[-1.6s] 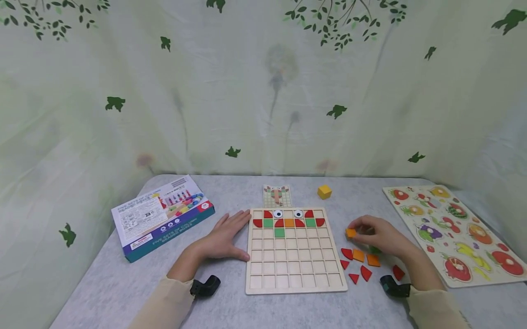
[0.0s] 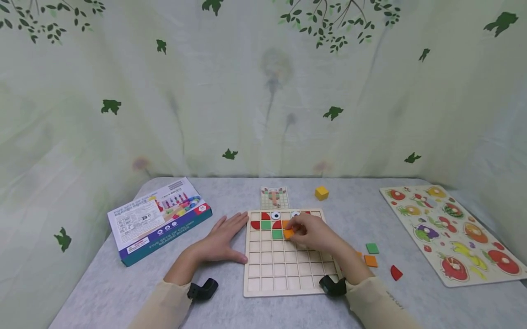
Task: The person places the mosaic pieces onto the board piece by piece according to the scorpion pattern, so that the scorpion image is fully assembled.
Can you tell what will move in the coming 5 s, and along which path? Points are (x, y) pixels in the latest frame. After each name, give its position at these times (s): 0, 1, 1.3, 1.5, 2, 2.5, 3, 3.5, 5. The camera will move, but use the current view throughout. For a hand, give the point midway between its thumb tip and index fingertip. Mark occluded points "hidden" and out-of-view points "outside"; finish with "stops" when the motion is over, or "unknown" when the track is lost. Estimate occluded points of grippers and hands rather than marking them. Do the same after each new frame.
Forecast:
right hand: (281, 234) (280, 235) (280, 234) (281, 235) (289, 229) (309, 226) (331, 225) (347, 231) (359, 246)

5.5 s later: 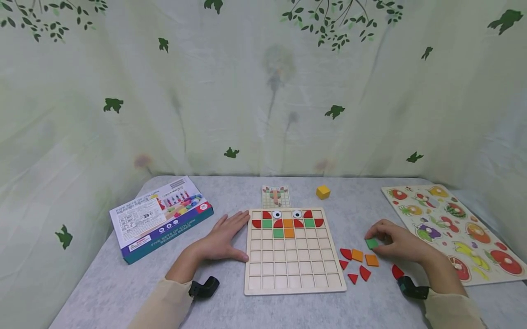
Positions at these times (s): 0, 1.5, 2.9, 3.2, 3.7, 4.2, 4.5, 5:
green square tile: (372, 243) (332, 227) (301, 232) stops
right hand: (360, 243) (322, 229) (292, 233) (292, 233) (292, 234) (292, 234) (293, 235) (303, 228)

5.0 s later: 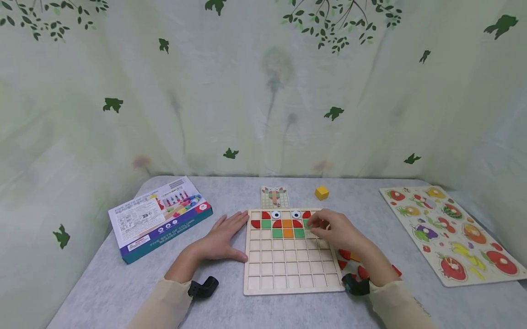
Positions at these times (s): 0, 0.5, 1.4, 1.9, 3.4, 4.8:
red quarter-circle tile: (345, 254) (345, 254) (345, 254) (344, 252) (339, 238) (290, 234)
right hand: (302, 228) (327, 231) (333, 252) (334, 252) (330, 239) (283, 237)

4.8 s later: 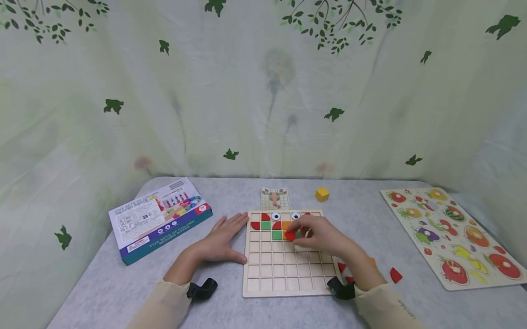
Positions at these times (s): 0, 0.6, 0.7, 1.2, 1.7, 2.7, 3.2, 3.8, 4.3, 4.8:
red quarter-circle tile: (290, 236) (280, 244) stops
right hand: (283, 238) (273, 246) (273, 246) (270, 248) (268, 247) (271, 246) (273, 243) (309, 230) (331, 237) (340, 251)

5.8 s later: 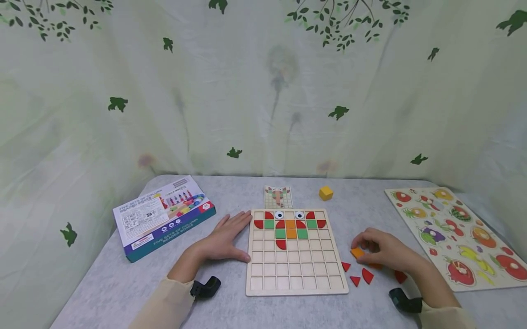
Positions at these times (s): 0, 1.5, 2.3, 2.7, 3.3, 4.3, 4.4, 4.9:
orange square tile: (357, 252) (318, 236) (294, 243) stops
right hand: (345, 252) (308, 238) (286, 245) (285, 245) (285, 245) (336, 238) (343, 240) (361, 260)

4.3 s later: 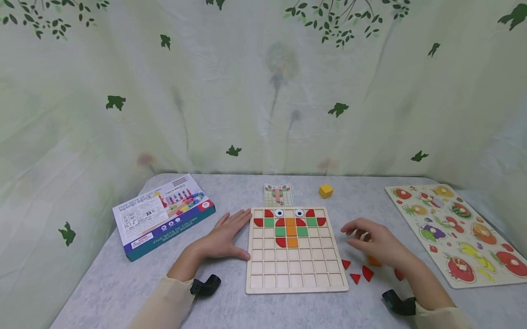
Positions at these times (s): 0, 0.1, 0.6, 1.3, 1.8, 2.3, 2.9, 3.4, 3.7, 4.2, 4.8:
red quarter-circle tile: (367, 273) (367, 273) (367, 273) (366, 271) (363, 259) (346, 242) (314, 239) (309, 241) (309, 242) (308, 242) (305, 242)
right hand: (336, 236) (342, 238) (361, 257) (355, 268) (354, 258) (337, 244) (307, 242) (302, 243) (301, 242) (298, 244) (296, 244)

